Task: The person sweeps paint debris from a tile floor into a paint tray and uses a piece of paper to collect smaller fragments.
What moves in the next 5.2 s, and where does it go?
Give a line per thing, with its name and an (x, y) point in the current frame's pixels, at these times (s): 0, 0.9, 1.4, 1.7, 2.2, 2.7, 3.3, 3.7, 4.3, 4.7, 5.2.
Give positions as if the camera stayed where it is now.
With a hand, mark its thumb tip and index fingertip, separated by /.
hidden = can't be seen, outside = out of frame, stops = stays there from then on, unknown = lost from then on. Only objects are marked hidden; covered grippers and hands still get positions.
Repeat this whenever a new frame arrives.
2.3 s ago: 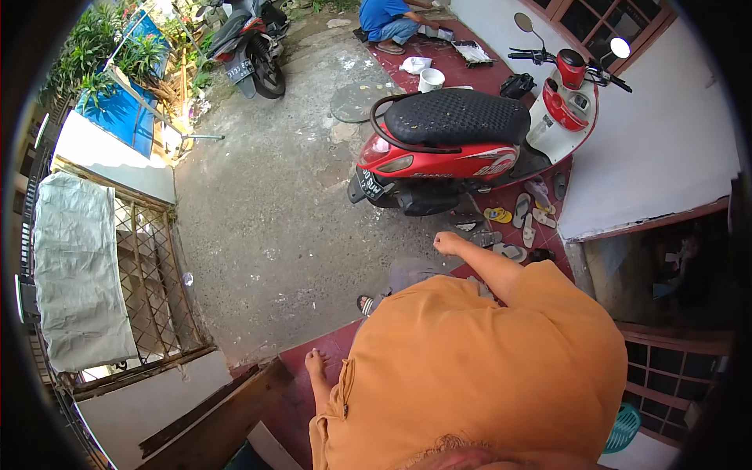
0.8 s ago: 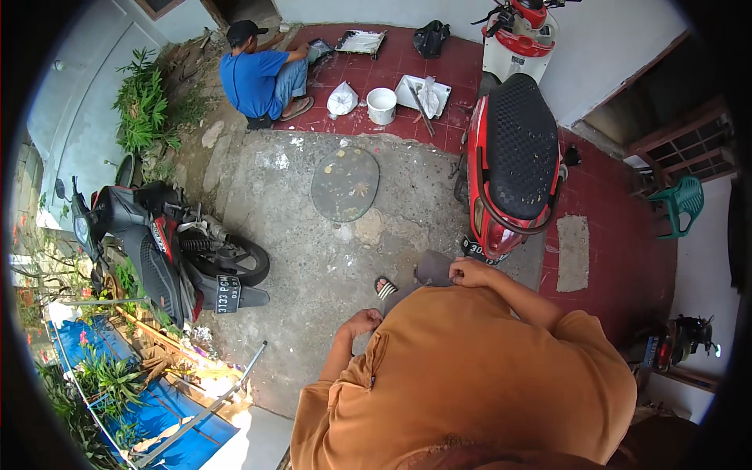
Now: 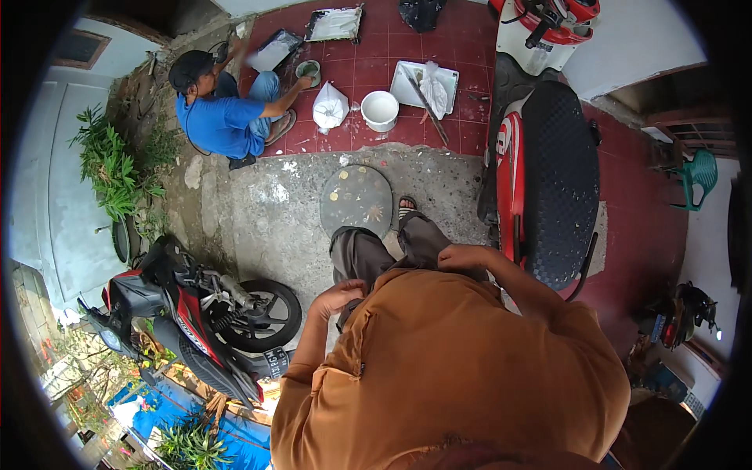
paint-caked black roller tray: (335, 25) (335, 25) (335, 25) (335, 25) (342, 25) (363, 33) (368, 32) (368, 32) (368, 32) (368, 32) (365, 42)
wide paintbrush: hidden (347, 30) (347, 30) (347, 30) (347, 30) (347, 30) (363, 59) (388, 61) (408, 78) stops
dark-handled paint scraper: hidden hidden hidden (384, 24) (384, 24) (384, 24) (384, 24) (384, 24) (386, 41) (398, 47) (414, 67)
left hand: (364, 292)/(369, 293) (340, 75)/(340, 82) (336, 59)/(339, 62) (341, 51)/(344, 56) (341, 37)/(340, 39) (349, 57)/(347, 58) (361, 66)/(354, 66) (380, 70)/(379, 66) (397, 49)/(398, 43) (403, 66)/(412, 61) (344, 53)/(335, 63)
right hand: (439, 268)/(440, 270) (391, 142)/(394, 151) (429, 106)/(431, 105) (440, 94)/(441, 93) (441, 90)/(441, 88) (433, 83)/(433, 81) stops

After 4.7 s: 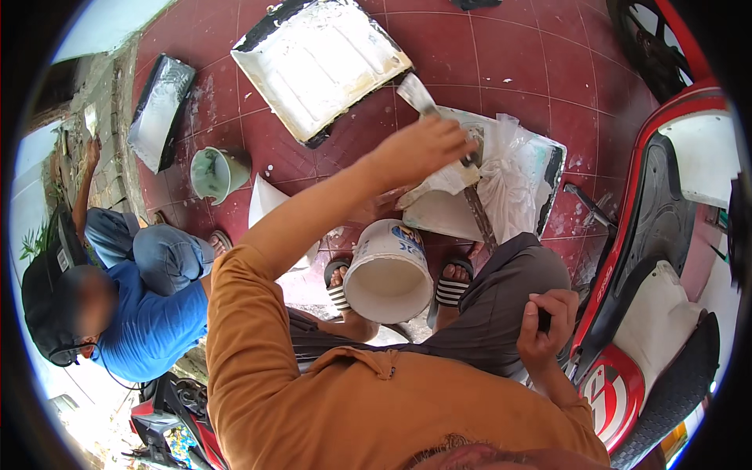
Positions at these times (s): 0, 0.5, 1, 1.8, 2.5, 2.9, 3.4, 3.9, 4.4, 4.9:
paint-caked black roller tray: (321, 66) (323, 60) (255, 30) hidden hidden hidden (646, 466) (650, 426) (653, 434) (650, 425)
dark-handled paint scraper: (434, 116) (475, 159) (475, 159) hidden hidden hidden hidden hidden hidden hidden
left hand: (445, 156)/(472, 142) (280, 94)/(267, 120) (232, 102)/(242, 125) outside outside outside (639, 467)/(635, 458) (658, 410)/(654, 399) (666, 415)/(664, 403) (663, 406)/(662, 397)
right hand: (532, 304)/(536, 299) (529, 318)/(533, 314) (523, 385)/(527, 386) (536, 428)/(538, 421) outside outside outside/(534, 469) (535, 466)/(529, 464) (555, 460)/(550, 457) (569, 446)/(569, 442)

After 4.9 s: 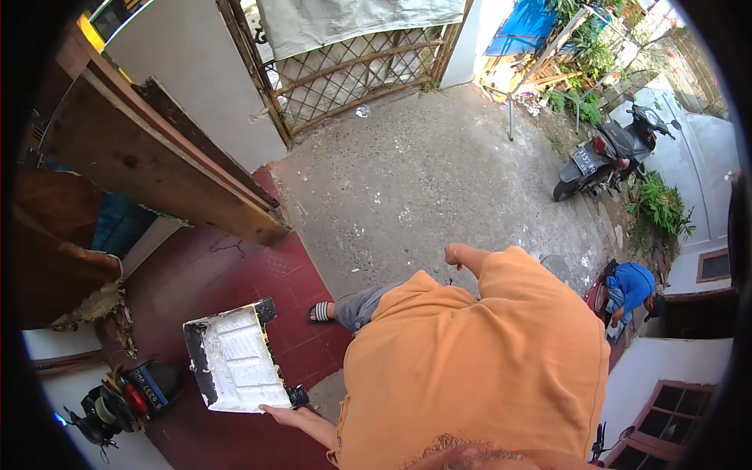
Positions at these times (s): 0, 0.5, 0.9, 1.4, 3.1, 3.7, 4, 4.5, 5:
paint-caked black roller tray: (239, 360) (209, 407) (227, 402) (222, 398) outside outside outside outside outside
left hand: (262, 403)/(268, 399) (235, 439)/(244, 432) (251, 420)/(258, 415) (236, 398)/(247, 394) outside outside outside outside outside
right hand: (448, 259)/(453, 265) (256, 255)/(260, 252) (257, 266)/(261, 263) (207, 280)/(210, 280) (196, 433)/(197, 431) (196, 450)/(197, 448) outside outside outside

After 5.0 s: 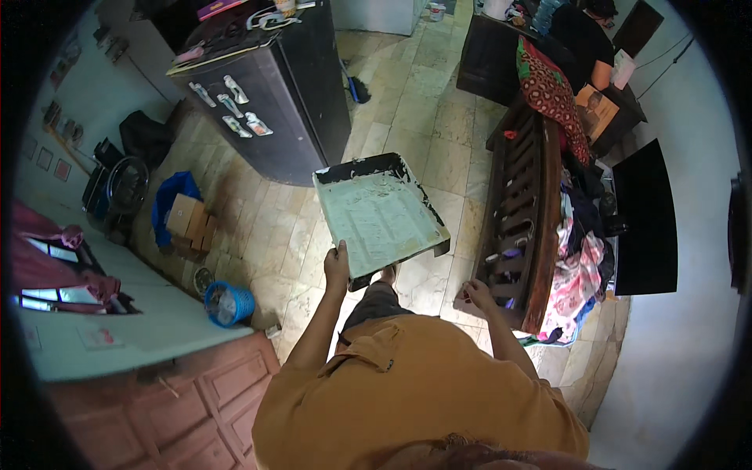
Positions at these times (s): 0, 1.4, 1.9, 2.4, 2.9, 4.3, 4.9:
paint-caked black roller tray: (380, 215) (394, 34) (368, 22) (351, 25) (350, 34) (372, 80) (371, 81)
left hand: (341, 243)/(347, 253) (383, 40)/(386, 52) (360, 27)/(364, 37) (351, 28)/(357, 37) (356, 36)/(364, 41) (386, 77)/(388, 80) (383, 79)/(386, 82)
right hand: (464, 284)/(463, 287) (456, 42)/(457, 46) (427, 28)/(426, 31) (411, 18)/(412, 22) (390, 2)/(395, 4) (340, 61)/(335, 58) (324, 68)/(322, 68)

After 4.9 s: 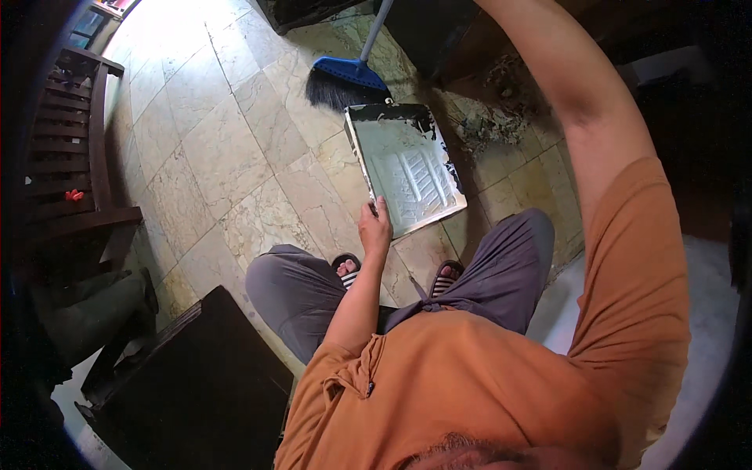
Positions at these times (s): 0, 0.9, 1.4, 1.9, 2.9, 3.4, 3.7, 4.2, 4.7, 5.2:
paint-caked black roller tray: (404, 168) (404, 163) (411, 160) (412, 161) (425, 153) (410, 152) (383, 155) (386, 169) (395, 166) (395, 165)
blue broom with black bristles: (353, 73) (474, 114) (533, 146) (561, 146) (551, 131) (548, 130) (547, 130) (535, 135) (524, 132) (537, 133)
left hand: (379, 199)/(375, 208) (388, 189)/(377, 196) (413, 188)/(391, 191) (420, 185)/(399, 190) (454, 172)/(429, 164) (375, 145)/(369, 157) (340, 115)/(339, 125) (371, 111)/(363, 119) (381, 109)/(371, 116) (375, 106)/(376, 110)

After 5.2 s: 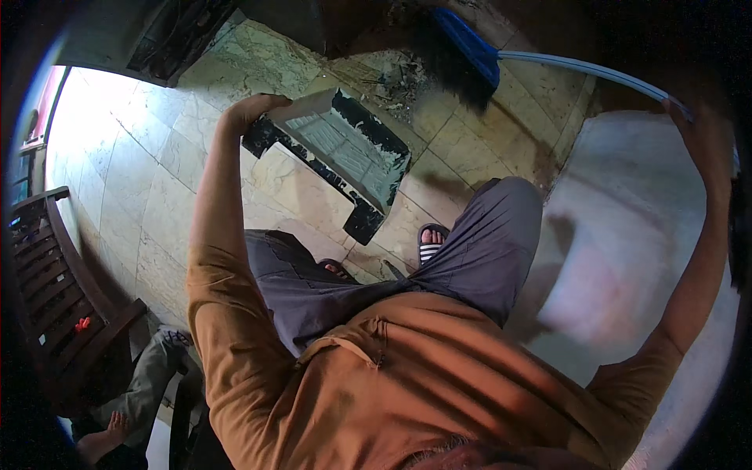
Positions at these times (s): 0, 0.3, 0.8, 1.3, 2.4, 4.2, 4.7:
paint-caked black roller tray: (334, 155) (325, 149) (329, 142) (345, 139) (369, 126) stops
blue broom with black bristles: (475, 51) (480, 34) (483, 21) (488, 24) (456, 46) (400, 62) (407, 48)
left hand: (281, 106)/(288, 108) (270, 117)/(272, 118) (330, 174)/(300, 164) (384, 158)/(360, 154) (408, 144)/(376, 142) (399, 145)/(376, 146) (402, 146)/(372, 146)
right hand: (672, 101)/(683, 97) (665, 120)/(677, 120) (645, 125)/(654, 123) (642, 139)/(647, 127) (607, 142)/(608, 123) (586, 157)/(585, 143) (580, 138)/(581, 127)

